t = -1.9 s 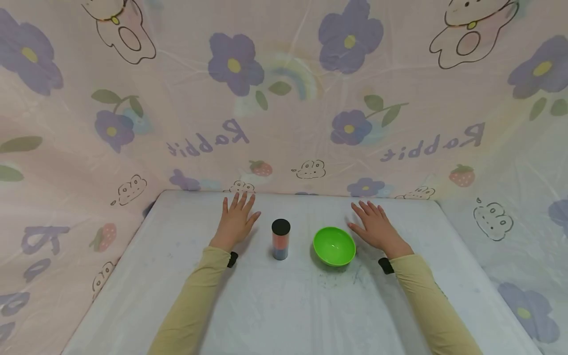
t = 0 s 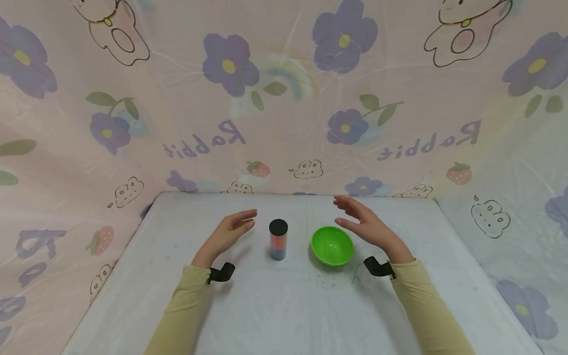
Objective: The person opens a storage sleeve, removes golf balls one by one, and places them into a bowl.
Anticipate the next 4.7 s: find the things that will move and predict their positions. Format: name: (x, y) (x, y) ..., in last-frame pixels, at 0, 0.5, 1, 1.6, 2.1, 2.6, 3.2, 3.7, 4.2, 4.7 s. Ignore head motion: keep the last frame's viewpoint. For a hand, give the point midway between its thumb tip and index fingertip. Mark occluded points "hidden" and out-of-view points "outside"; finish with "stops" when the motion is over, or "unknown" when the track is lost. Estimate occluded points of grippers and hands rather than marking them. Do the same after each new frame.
clear plastic tube: (278, 243) (278, 243) (278, 243) (278, 242) (278, 243) (285, 242) (290, 241) stops
black round cap: (278, 227) (278, 227) (278, 227) (278, 226) (279, 228) (292, 227) (302, 228) (305, 229) (309, 230) (311, 230)
orange golf ball: (278, 238) (278, 238) (278, 238) (278, 237) (279, 237) (288, 235) (296, 234) (297, 233) (300, 234) (302, 235)
orange golf ball: (278, 245) (278, 245) (278, 245) (278, 244) (278, 244) (284, 242) (289, 240) stops
left hand: (257, 219) (267, 231) (275, 240) (279, 244) (281, 244) (287, 242) (293, 241) (293, 240) (293, 241) (296, 244)
right hand: (339, 210) (331, 215) (324, 222) (312, 229) (309, 232) (310, 231) (306, 231) (306, 230) (309, 230) (312, 232)

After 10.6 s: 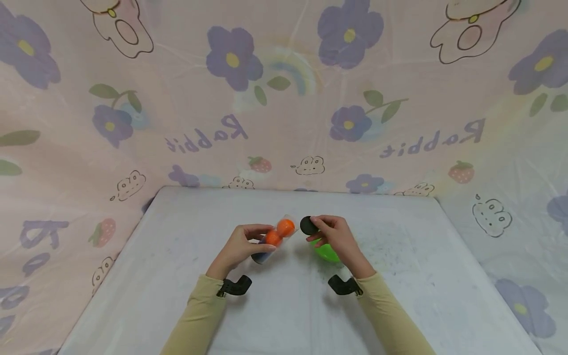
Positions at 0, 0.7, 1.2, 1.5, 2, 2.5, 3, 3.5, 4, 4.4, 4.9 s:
clear plastic tube: (273, 240) (261, 230) (265, 231) (265, 231) (269, 230) (283, 233) (288, 231) (291, 232) (294, 231) stops
black round cap: (309, 226) (280, 245) (278, 256) stops
orange golf ball: (286, 228) (271, 218) (275, 219) (276, 219) (281, 221) (298, 230) (303, 230) (306, 231) (309, 231) stops
orange golf ball: (273, 239) (260, 230) (264, 230) (264, 231) (268, 230) (282, 234) (287, 232) (290, 232) (292, 232) stops
blue golf ball: (264, 249) (251, 240) (254, 240) (254, 240) (255, 237) (268, 235) (273, 232) (277, 231) (280, 229) (282, 227) (283, 225)
left hand: (276, 240) (262, 231) (266, 231) (266, 231) (271, 231) (286, 236) (292, 235) (295, 235) (298, 234) stops
right hand: (311, 222) (279, 240) (281, 251) (282, 249) (299, 233) (311, 230) (314, 230) (317, 231) (321, 231) stops

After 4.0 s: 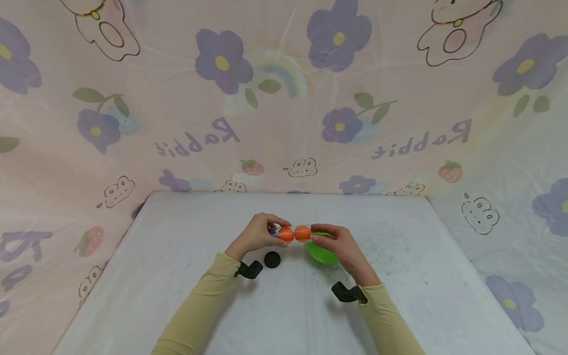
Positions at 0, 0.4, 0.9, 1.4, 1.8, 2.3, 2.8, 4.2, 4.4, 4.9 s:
orange golf ball: (303, 234) (304, 234) (305, 233) (311, 234) (312, 233) (315, 231) (321, 227) (318, 250) (319, 251) (327, 254)
right hand: (314, 233) (314, 234) (315, 235) (315, 235) (316, 233) (320, 231) (327, 226) (320, 250) (322, 246) (320, 230)

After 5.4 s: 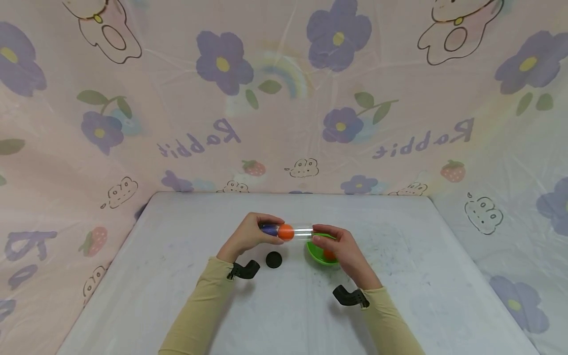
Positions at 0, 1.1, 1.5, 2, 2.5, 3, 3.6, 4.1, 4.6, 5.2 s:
orange golf ball: (286, 232) (309, 233) (311, 234) (313, 233) (317, 231) (320, 231) (317, 236) (315, 241) (315, 247) (315, 248)
blue golf ball: (271, 230) (292, 233) (294, 234) (271, 234) (266, 232) stops
right hand: (315, 235) (314, 236) (315, 235) (317, 234) (323, 231) (325, 231) (320, 237) (319, 241) (316, 244) (326, 228)

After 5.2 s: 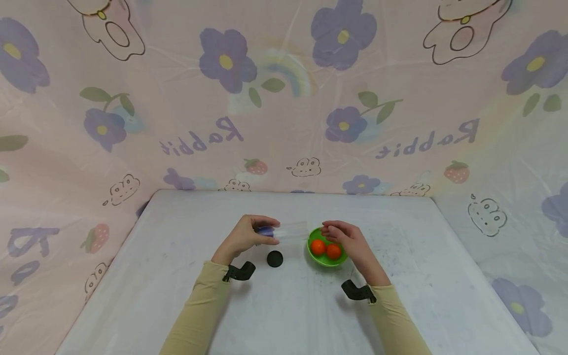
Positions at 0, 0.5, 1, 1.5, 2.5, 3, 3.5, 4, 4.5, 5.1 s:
blue golf ball: (266, 233) (269, 229) (271, 229) (272, 230) (270, 227) (270, 227) (269, 227) (278, 229) (299, 233) (313, 234)
right hand: (328, 228) (330, 224) (320, 226) (316, 228) (315, 233) stops

